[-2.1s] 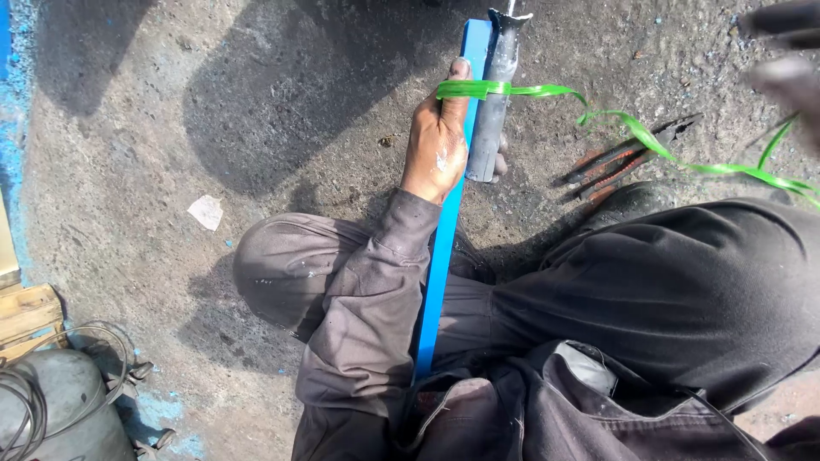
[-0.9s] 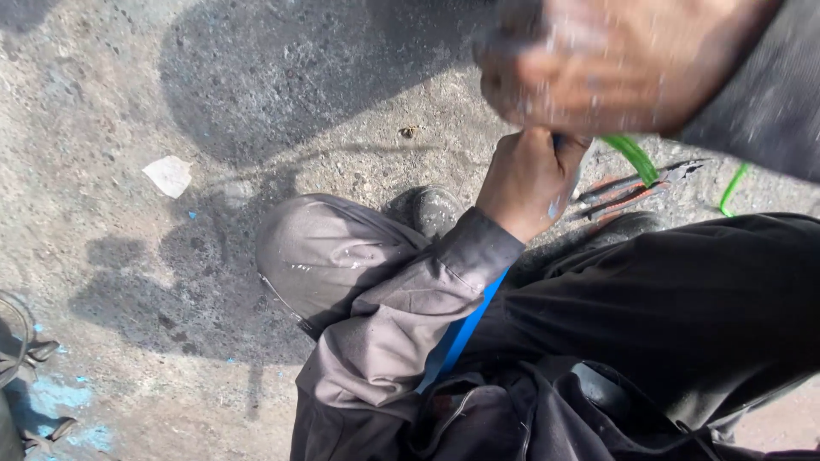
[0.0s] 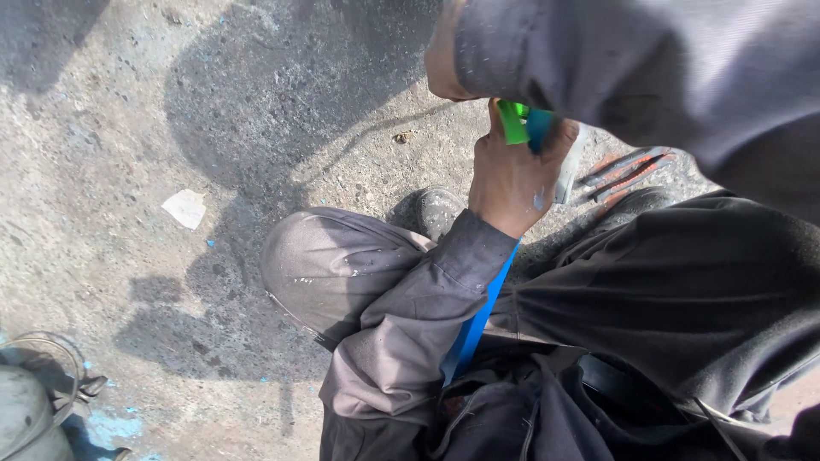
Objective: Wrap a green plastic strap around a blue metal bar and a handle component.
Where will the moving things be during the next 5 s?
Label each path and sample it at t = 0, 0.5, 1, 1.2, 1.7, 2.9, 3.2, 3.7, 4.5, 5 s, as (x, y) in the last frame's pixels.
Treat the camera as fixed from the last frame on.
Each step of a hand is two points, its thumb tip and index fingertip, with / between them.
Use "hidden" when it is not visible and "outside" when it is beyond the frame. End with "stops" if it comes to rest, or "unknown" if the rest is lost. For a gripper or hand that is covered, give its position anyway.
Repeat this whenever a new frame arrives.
blue metal bar: (501, 271) (501, 230) (502, 211) (495, 220) (500, 217) (486, 267) (480, 300) (494, 268) (494, 265) (489, 262)
grey paint roller handle: (568, 166) (540, 179) (548, 127) (539, 136) (557, 128) (558, 94) hidden hidden (554, 127) (555, 117)
green plastic strap: (512, 122) (514, 125) (607, 22) (602, 40) (621, 74) (508, 107) (514, 119) (525, 115) (545, 64) (551, 50)
left hand: (578, 125)/(529, 107) (537, 125)/(529, 123) (535, 106)/(536, 113) (526, 108)/(528, 120) (546, 110)/(535, 117) (544, 144)/(488, 118) (544, 147)/(488, 110) (550, 148)/(511, 109) (547, 153)/(507, 117) (547, 157)/(510, 123)
right hand: (497, 71)/(487, 61) (589, 161)/(538, 161) (543, 95)/(552, 46) (537, 138)/(541, 122) (637, 211)/(616, 173) (478, 98)/(466, 66) (470, 103)/(454, 79) (481, 109)/(457, 72) (803, 6)/outside (616, 16)/outside

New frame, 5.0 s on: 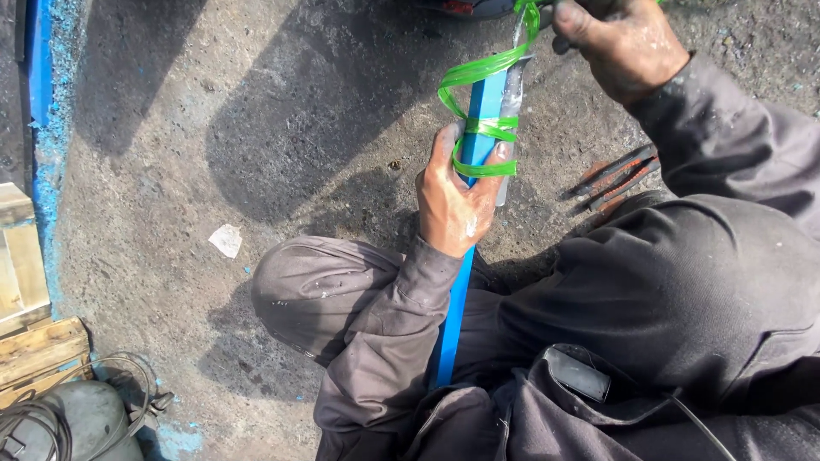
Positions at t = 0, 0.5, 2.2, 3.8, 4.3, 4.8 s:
blue metal bar: (468, 256) (466, 256) (472, 253) (480, 287) (483, 253) (478, 250)
grey paint roller handle: (511, 118) (504, 126) (522, 94) hidden (534, 108) (530, 105)
green plastic strap: (500, 61) (575, 94) (624, 23) hidden (549, 117) (547, 143)
left hand: (507, 154)/(476, 129) (504, 158)/(477, 134) (518, 136)/(482, 112) (528, 151)/(508, 118) (530, 144)/(496, 120) (538, 154)/(489, 116)
right hand: (553, 24)/(539, 11) (609, 85)/(597, 89) unknown

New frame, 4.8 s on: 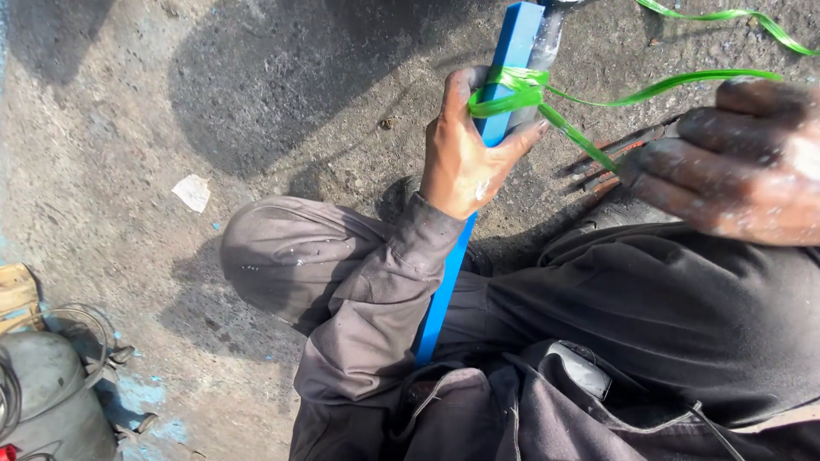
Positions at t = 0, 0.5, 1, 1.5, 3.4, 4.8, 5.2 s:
blue metal bar: (468, 223) (475, 213) (471, 200) (472, 240) (479, 128) (495, 226) (477, 226)
grey paint roller handle: (539, 67) (527, 99) (514, 130) (524, 107) (537, 17) (569, 63) (548, 62)
green plastic strap: (553, 113) (485, 136) (482, 111) (512, 94) hidden (498, 78) (509, 71)
left hand: (541, 124)/(493, 75) (543, 118)/(518, 85) (515, 144)/(516, 127) (532, 137)/(520, 133) (510, 125)/(468, 91) (557, 129)/(525, 91) (541, 133)/(508, 90)
right hand: (693, 209)/(655, 174) (485, 116)/(435, 118) (487, 96)/(479, 91) (479, 97)/(481, 89) unknown

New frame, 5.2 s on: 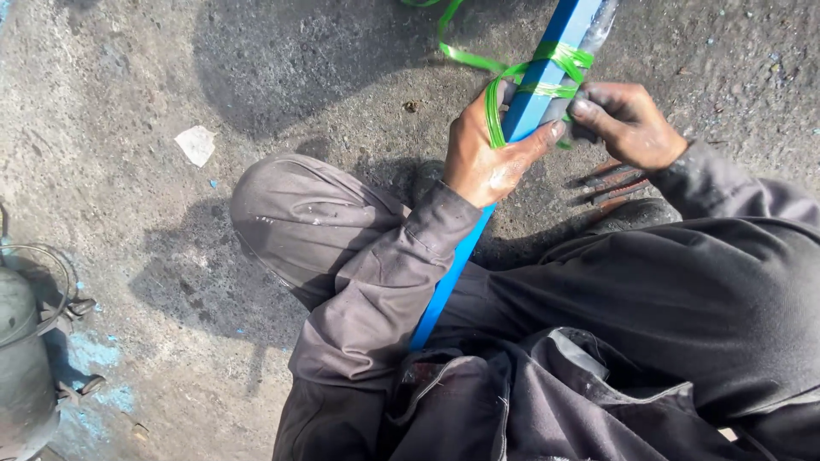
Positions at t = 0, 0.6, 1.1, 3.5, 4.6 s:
blue metal bar: (486, 213) (486, 213) (481, 231) (543, 138) (519, 142)
grey paint roller handle: (579, 70) (577, 78) hidden (604, 60) (582, 64)
green plastic strap: (538, 77) (565, 89) hidden (461, 91) (573, 119)
left hand: (561, 134)/(537, 91) (567, 159)/(544, 108) (545, 119)/(542, 105) (568, 131)/(531, 102) (561, 133)/(513, 105)
right hand: (575, 122)/(565, 120) (734, 192)/(696, 155) (514, 113)/(483, 92) (544, 82)/(532, 49) (737, 153)/(701, 129)

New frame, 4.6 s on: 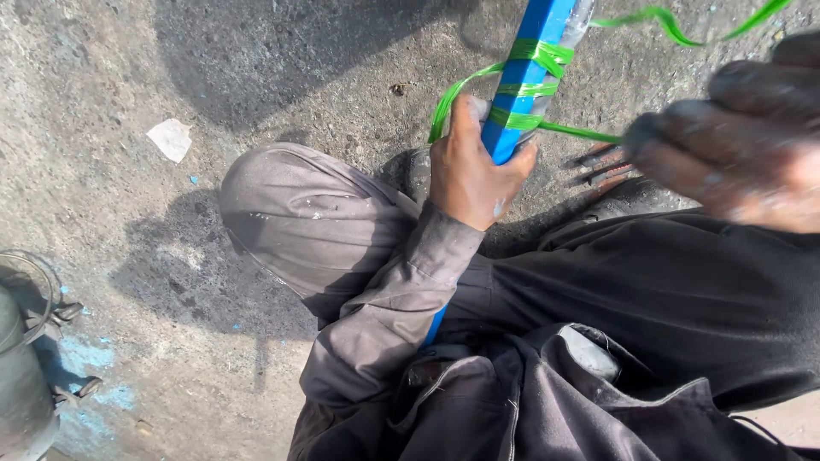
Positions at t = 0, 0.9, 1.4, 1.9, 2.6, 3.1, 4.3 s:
blue metal bar: (497, 147) (524, 139) (545, 143) (542, 141) (509, 142) (519, 134) (516, 135)
grey paint roller handle: (559, 67) (596, 53) (618, 45) (602, 48) (583, 52) (589, 48) (582, 49)
green plastic strap: (551, 123) (583, 83) (602, 59) (535, 82) (559, 104) hidden (539, 70)
left hand: (539, 137)/(490, 110) (562, 127)/(515, 90) (577, 136)/(536, 104) (578, 132)/(534, 101) (554, 139)/(512, 107) (562, 126)/(524, 104) (551, 131)/(518, 91)

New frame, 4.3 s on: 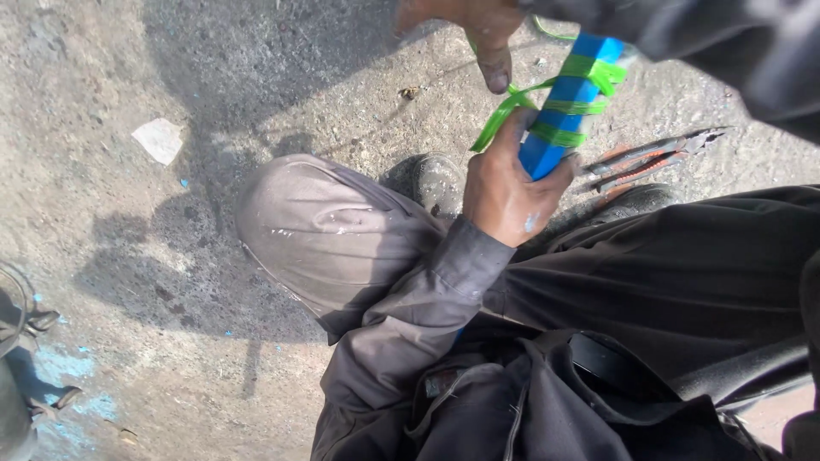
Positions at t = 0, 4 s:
grey paint roller handle: (610, 79) (590, 91)

